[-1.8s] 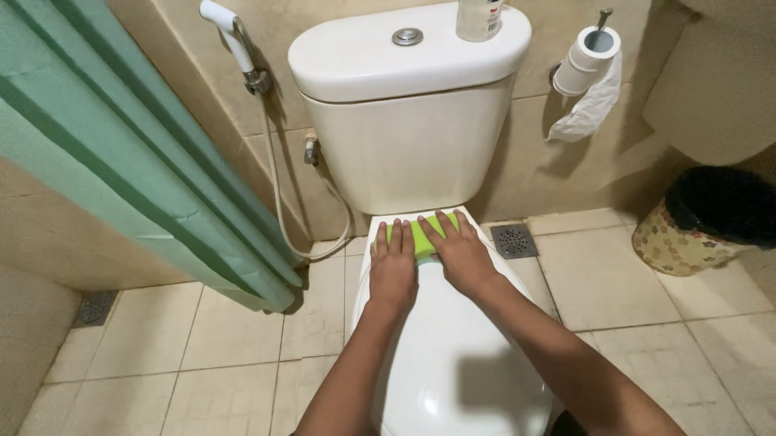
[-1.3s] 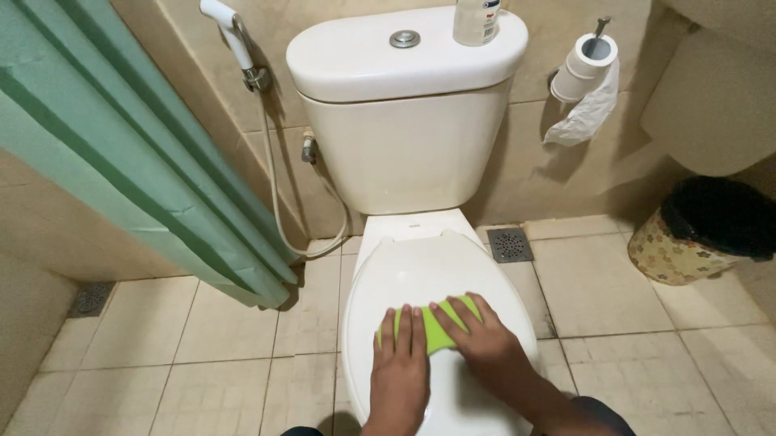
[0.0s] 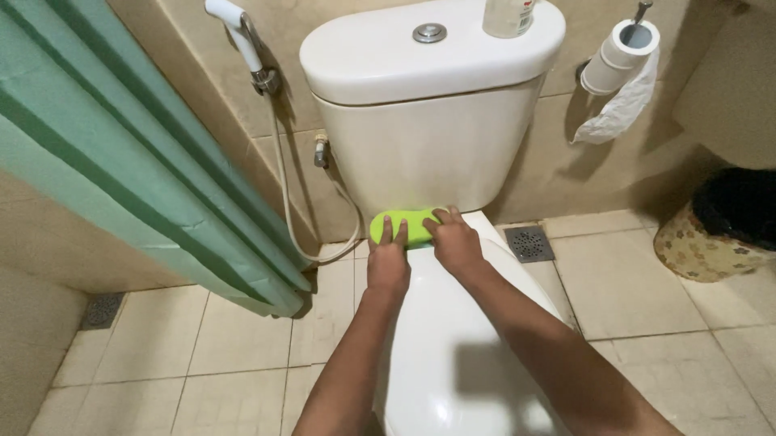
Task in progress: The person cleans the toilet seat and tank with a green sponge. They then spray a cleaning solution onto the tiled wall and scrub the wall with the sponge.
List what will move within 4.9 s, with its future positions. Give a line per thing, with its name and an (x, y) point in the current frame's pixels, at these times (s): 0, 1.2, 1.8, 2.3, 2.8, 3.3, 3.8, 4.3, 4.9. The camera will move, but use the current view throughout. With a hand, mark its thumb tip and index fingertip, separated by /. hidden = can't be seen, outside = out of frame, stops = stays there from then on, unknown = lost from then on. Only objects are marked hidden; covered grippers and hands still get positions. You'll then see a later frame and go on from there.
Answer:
green sponge: (409, 226) (447, 212) (409, 237) (408, 241) (399, 261) (444, 388) (440, 370) (409, 269) (463, 415)
left hand: (396, 256)/(402, 220) (435, 223)/(438, 216) (398, 260)/(390, 221) (409, 270)/(396, 225) (391, 271)/(392, 233) (438, 430)/(427, 371) (426, 406)/(415, 354) (398, 302)/(385, 254) outside/(433, 398)
right hand: (437, 239)/(426, 223) (477, 223)/(467, 206) (439, 248)/(428, 234) (428, 261)/(408, 223) (426, 278)/(407, 239) (472, 402)/(443, 355) (482, 377)/(442, 344) (444, 287)/(414, 243) (505, 433)/(466, 384)

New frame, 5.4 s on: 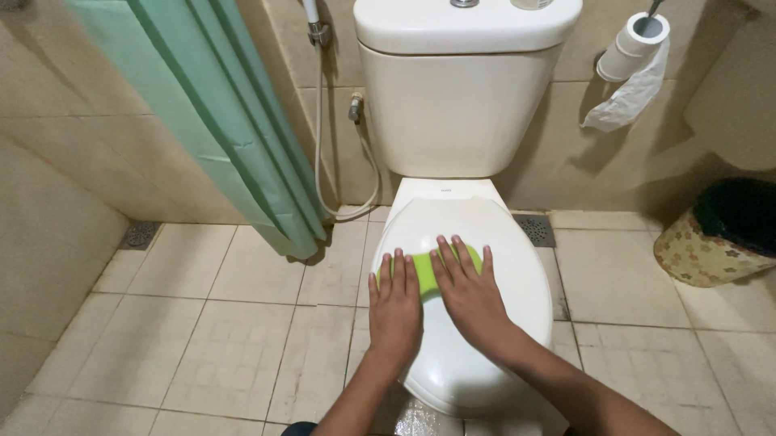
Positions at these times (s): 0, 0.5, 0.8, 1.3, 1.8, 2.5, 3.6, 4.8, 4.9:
green sponge: (426, 271) (423, 216) (427, 223) (454, 354) (439, 247) (454, 280) (501, 227) (498, 318) (498, 286)
left hand: (403, 304)/(407, 259) (409, 241)/(404, 201) (407, 247)/(405, 212) (428, 375)/(432, 336) (413, 268)/(414, 231) (434, 300)/(433, 263) (480, 238)/(494, 209) (475, 338)/(495, 302) (478, 306)/(492, 270)
right hand: (461, 287)/(434, 251) (424, 245)/(417, 197) (436, 245)/(420, 209) (486, 383)/(453, 338) (473, 281)/(452, 231) (474, 301)/(461, 260) (517, 251)/(507, 212) (522, 348)/(503, 299) (514, 310)/(503, 266)

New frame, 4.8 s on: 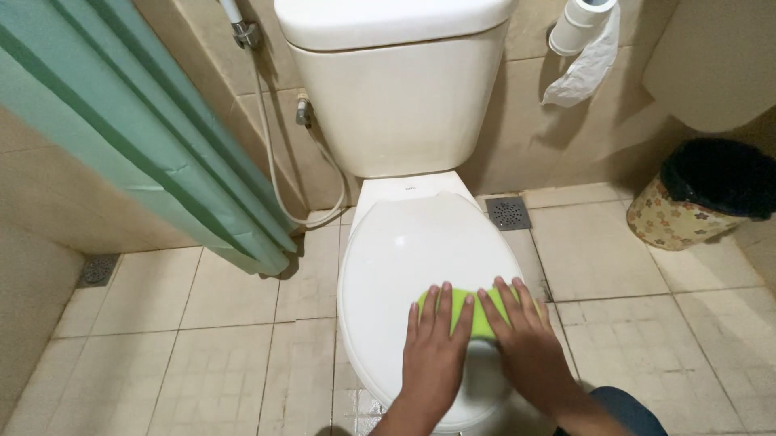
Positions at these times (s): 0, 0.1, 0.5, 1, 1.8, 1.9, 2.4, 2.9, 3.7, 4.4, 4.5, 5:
green sponge: (474, 312) (471, 280) (453, 206) (451, 247) (443, 323) (433, 291) (412, 204) (420, 279) (397, 233) (394, 234) (396, 260) (416, 332)
left hand: (452, 336)/(469, 297) (452, 303)/(462, 264) (437, 226)/(446, 190) (438, 270)/(449, 231) (416, 365)/(425, 312) (412, 323)/(415, 278) (394, 231)/(396, 191) (401, 312)/(401, 270) (379, 263)/(381, 223) (373, 261)/(375, 224) (377, 289)/(381, 249) (393, 372)/(398, 323)
right hand: (502, 340)/(478, 292) (490, 302)/(475, 258) (474, 228)/(457, 189) (490, 270)/(460, 230) (485, 346)/(451, 305) (464, 306)/(439, 268) (438, 221)/(419, 186) (453, 295)/(424, 257) (420, 251)/(394, 217) (416, 251)/(392, 218) (428, 276)/(399, 242) (451, 342)/(416, 308)

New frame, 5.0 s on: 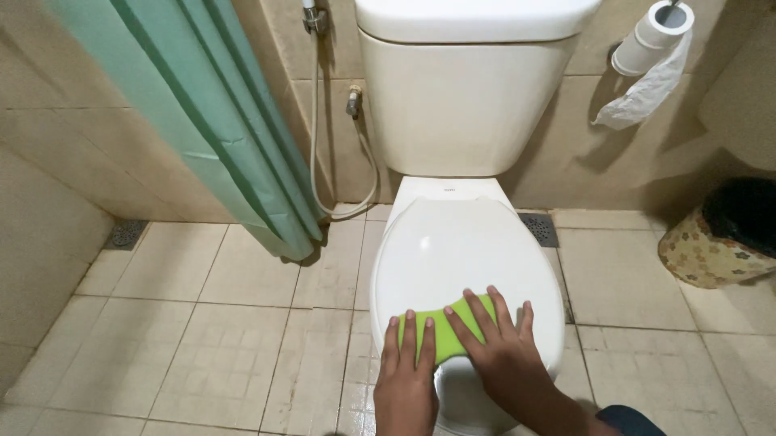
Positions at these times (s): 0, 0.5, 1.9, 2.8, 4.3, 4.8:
green sponge: (445, 332) (427, 216) (465, 243) (473, 271) (479, 240) (479, 365)
left hand: (418, 369)/(428, 321) (407, 243)/(410, 201) (448, 264)/(449, 225) (456, 290)/(463, 252) (464, 258)/(470, 222) (467, 381)/(469, 347)
right hand: (480, 347)/(447, 308) (454, 237)/(430, 199) (483, 268)/(473, 222) (485, 297)/(476, 250) (493, 265)/(486, 223) (491, 388)/(489, 346)

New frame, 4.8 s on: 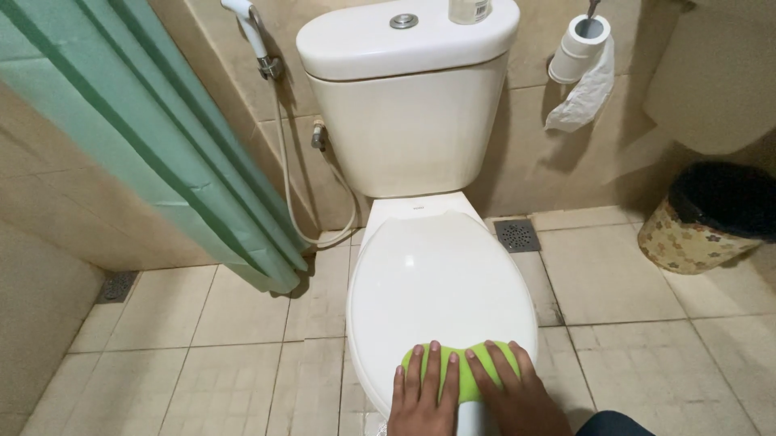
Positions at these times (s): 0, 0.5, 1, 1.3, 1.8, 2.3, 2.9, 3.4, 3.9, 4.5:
green sponge: (462, 372) (449, 263) (446, 243) (459, 326) (454, 338) (440, 244) (454, 346) (448, 319) (433, 242) (441, 274)
left hand: (451, 389)/(449, 355) (436, 283)/(439, 247) (436, 262)/(438, 227) (444, 353)/(447, 315) (434, 366)/(435, 325) (428, 267)/(427, 230) (436, 379)/(440, 330) (428, 348)/(436, 305) (419, 263)/(424, 228) (425, 296)/(430, 261)
right hand: (477, 394)/(469, 352) (486, 286)/(451, 245) (483, 266)/(450, 227) (507, 350)/(464, 304) (469, 368)/(460, 319) (456, 268)/(445, 227) (474, 368)/(462, 325) (462, 340)/(449, 299) (456, 262)/(438, 227) (468, 294)/(444, 255)

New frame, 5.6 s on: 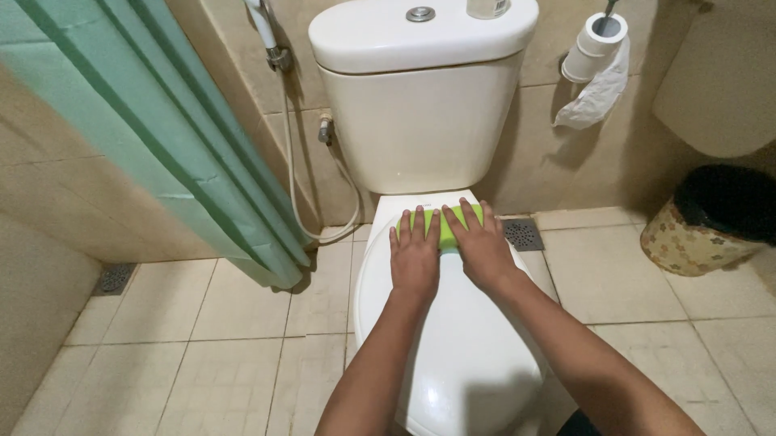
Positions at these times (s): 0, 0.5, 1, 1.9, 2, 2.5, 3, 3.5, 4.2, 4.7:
green sponge: (443, 225) (445, 255) (438, 366) (396, 219) (399, 229) (443, 369) (473, 316) (470, 218) (492, 330) (504, 345)
left hand: (431, 248)/(435, 211) (430, 276)/(438, 239) (433, 395)/(429, 353) (387, 243)/(384, 207) (386, 252)/(387, 214) (436, 402)/(429, 358) (436, 347)/(461, 303) (451, 244)/(458, 201) (466, 353)/(474, 311) (474, 365)/(493, 324)
right hand: (471, 246)/(445, 208) (479, 278)/(445, 236) (464, 380)/(440, 348) (428, 233)/(394, 205) (431, 240)/(398, 214) (461, 393)/(438, 353) (484, 346)/(466, 298) (475, 244)/(472, 199) (500, 360)/(487, 308) (534, 362)/(514, 326)

